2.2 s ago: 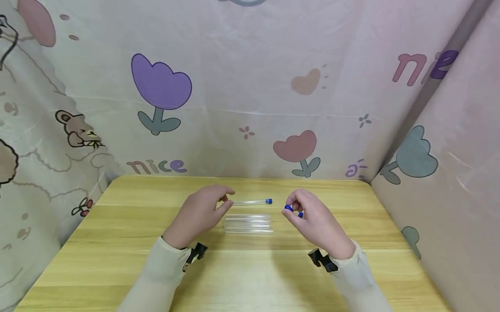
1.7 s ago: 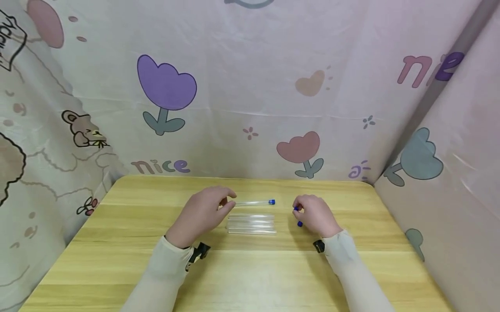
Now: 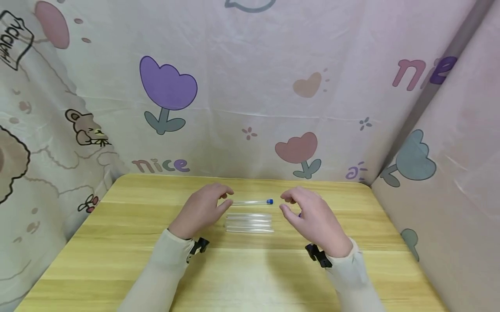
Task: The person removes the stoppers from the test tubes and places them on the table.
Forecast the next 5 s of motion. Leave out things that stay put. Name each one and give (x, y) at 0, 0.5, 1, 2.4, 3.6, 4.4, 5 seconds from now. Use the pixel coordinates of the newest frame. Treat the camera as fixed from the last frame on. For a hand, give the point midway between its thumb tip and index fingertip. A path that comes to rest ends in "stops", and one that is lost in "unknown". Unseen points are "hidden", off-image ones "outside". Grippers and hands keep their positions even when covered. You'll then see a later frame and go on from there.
clear test tube: (248, 203) (248, 203) (249, 203) (257, 196) (246, 202) stops
blue stopper: (270, 202) (270, 202) (270, 201) (292, 197) (281, 205) (280, 203) (278, 208)
right hand: (277, 206) (276, 213) (278, 209) (283, 197) (277, 211) (273, 208) (274, 215)

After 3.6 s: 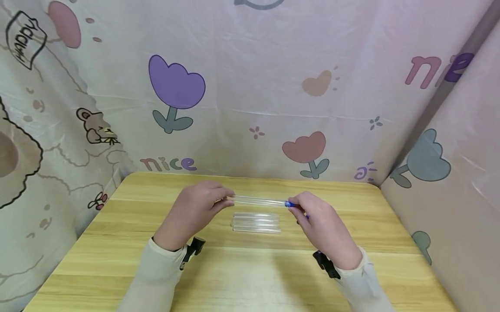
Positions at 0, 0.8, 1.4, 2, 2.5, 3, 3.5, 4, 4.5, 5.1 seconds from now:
blue stopper: (290, 205) (289, 202) (287, 208) (290, 203) (290, 204) (293, 202) (289, 211) (291, 213) (295, 204) (302, 202)

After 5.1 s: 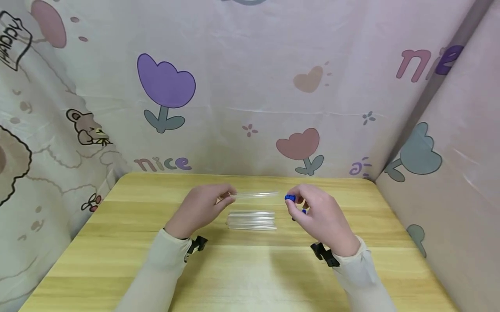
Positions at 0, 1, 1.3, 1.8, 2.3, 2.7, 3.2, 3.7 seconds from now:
clear test tube: (250, 196) (253, 208) stops
blue stopper: (290, 198) (286, 200) (286, 200) (284, 201) (281, 202) (281, 200) (293, 204) (295, 209)
right hand: (284, 204) (281, 206) (280, 206) (277, 206) (275, 204) (273, 206) (287, 208) (290, 212)

